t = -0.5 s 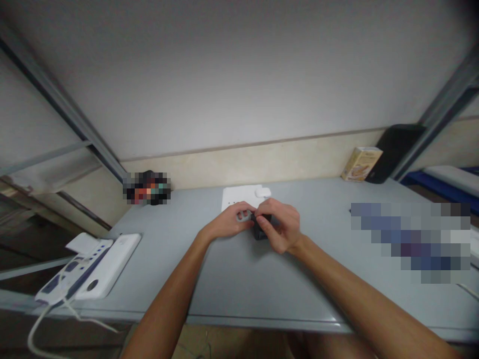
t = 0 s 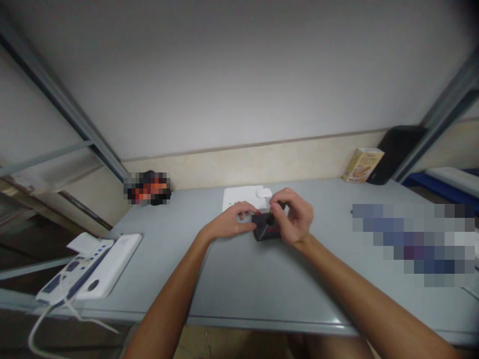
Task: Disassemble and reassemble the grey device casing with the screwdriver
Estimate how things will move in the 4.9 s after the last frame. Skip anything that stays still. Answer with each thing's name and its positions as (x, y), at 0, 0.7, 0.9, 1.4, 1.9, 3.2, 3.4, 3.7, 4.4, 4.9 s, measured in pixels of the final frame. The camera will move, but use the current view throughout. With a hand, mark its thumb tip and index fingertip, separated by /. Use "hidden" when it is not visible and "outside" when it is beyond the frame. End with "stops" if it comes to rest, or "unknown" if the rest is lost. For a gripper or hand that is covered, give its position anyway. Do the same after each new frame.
black and yellow screwdriver: (271, 216) (281, 199) (284, 196) (285, 195) (309, 210) (315, 195) (314, 195) (315, 195) (317, 191) (311, 194)
grey device base with circuit board: (263, 229) (270, 229) (271, 228) (271, 228) (272, 228) (275, 223) (275, 223) (275, 223) (266, 224) (266, 224)
grey casing cover with red lettering: (269, 225) (272, 224) (271, 224) (271, 224) (274, 223) (272, 218) (272, 218) (272, 218) (265, 214) (265, 214)
left hand: (258, 227)/(263, 217) (261, 223)/(260, 222) (248, 207)/(249, 208) (232, 197)/(234, 197) (275, 244)/(281, 223) (279, 220)/(281, 213) (280, 220)/(282, 213) (281, 219)/(283, 214) (233, 193)/(234, 193) (232, 200)/(234, 200)
right hand: (273, 204)/(272, 207) (289, 185)/(288, 186) (294, 181)/(293, 182) (293, 182)/(292, 183) (313, 191)/(312, 192) (327, 179)/(328, 176) (327, 179)/(328, 176) (329, 179)/(329, 176) (334, 175)/(333, 179) (324, 179)/(323, 182)

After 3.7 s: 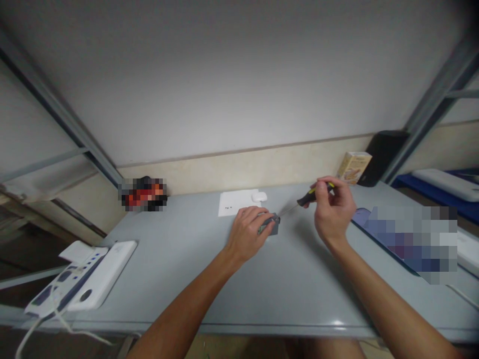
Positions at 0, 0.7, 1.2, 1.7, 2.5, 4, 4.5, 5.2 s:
black and yellow screwdriver: (306, 198) (309, 195) (303, 198) (298, 224) (285, 219) (277, 198) (273, 203) (276, 202)
grey device base with circuit board: (270, 226) (261, 228) (261, 228) (261, 227) (260, 234) (265, 233) stops
grey casing cover with red lettering: (267, 221) (260, 218) (260, 218) (260, 218) (267, 227) (285, 226) stops
left hand: (274, 223)/(276, 217) (228, 197)/(229, 197) (228, 204)/(230, 205) (256, 233)/(258, 215) (264, 249)/(266, 223) (270, 242)/(276, 224) (273, 241)/(273, 219) (273, 241)/(272, 223)
right hand: (317, 183)/(318, 180) (324, 179)/(324, 182) (315, 182)/(314, 185) (281, 201)/(283, 212) (273, 228)/(271, 216) (268, 191)/(276, 189) (276, 185)/(268, 191) (284, 183)/(276, 192)

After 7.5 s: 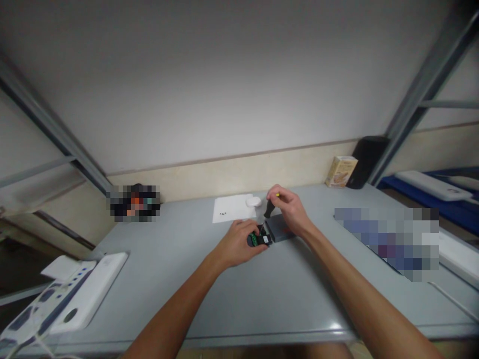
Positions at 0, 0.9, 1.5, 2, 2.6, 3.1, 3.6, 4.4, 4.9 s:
left hand: (266, 249)/(259, 239) (267, 250)/(259, 239) (266, 249)/(259, 235) (267, 250)/(258, 239) (267, 247)/(258, 240) (251, 224)/(255, 222) (250, 224)/(256, 224) (253, 237)/(260, 228) (253, 240)/(261, 229)
right hand: (270, 194)/(267, 198) (274, 191)/(265, 192) (269, 195)/(267, 195) (275, 191)/(266, 196) (270, 194)/(262, 191) (265, 199)/(263, 195) (262, 201)/(263, 194) stops

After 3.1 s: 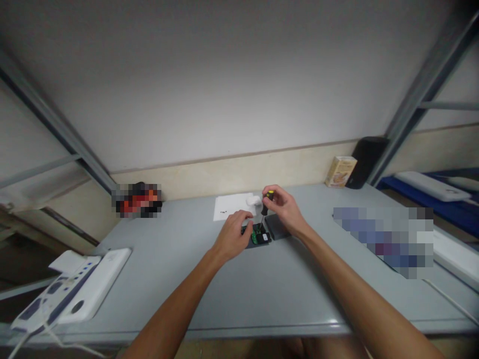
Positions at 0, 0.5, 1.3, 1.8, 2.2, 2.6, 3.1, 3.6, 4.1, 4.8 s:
black and yellow screwdriver: (266, 206) (265, 206) (264, 207) (264, 207) (264, 207) (264, 207) (264, 207) (266, 203) (274, 196) (255, 207)
left hand: (251, 222)/(255, 220) (250, 222)/(256, 222) (253, 234)/(260, 225) (253, 237)/(261, 227) (253, 238)/(260, 227) (253, 237)/(260, 228) (253, 236)/(259, 228) (256, 230)/(258, 229) (243, 210)/(243, 211) (242, 224)/(245, 231)
right hand: (265, 198)/(263, 193) (262, 199)/(263, 192) (261, 201)/(262, 195) (261, 200)/(262, 194) (262, 201)/(262, 194) (262, 200)/(263, 195) (261, 200)/(263, 195) (267, 195)/(271, 189) (276, 188)/(283, 184) (253, 206)/(255, 195)

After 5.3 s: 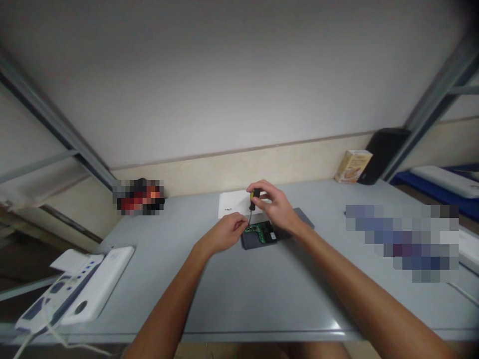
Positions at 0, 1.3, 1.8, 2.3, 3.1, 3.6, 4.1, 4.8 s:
right hand: (253, 198)/(247, 193) (258, 194)/(252, 196) (255, 196)/(253, 195) (260, 192)/(251, 191) stops

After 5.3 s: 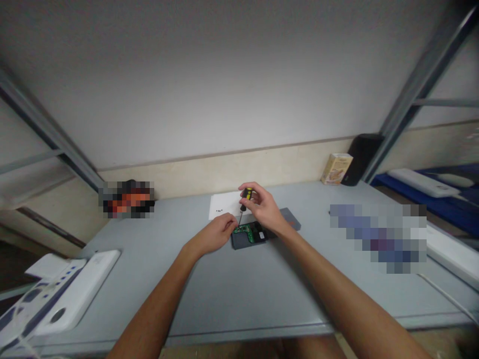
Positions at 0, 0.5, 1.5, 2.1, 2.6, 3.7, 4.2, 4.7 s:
black and yellow screwdriver: (245, 202) (245, 202) (244, 204) (244, 203) (249, 197) (325, 239) (345, 272) (375, 322)
left hand: (237, 223)/(237, 230) (236, 222)/(238, 228) (235, 223)/(239, 227) (235, 221)/(239, 227) (237, 220)/(237, 224) (239, 224)/(243, 221) (232, 218)/(236, 217) (240, 230)/(241, 221)
right hand: (242, 200)/(240, 190) (244, 199)/(241, 188) (243, 200)/(240, 189) (243, 200)/(241, 189) (251, 190)/(254, 181) (313, 234)/(296, 251) unknown

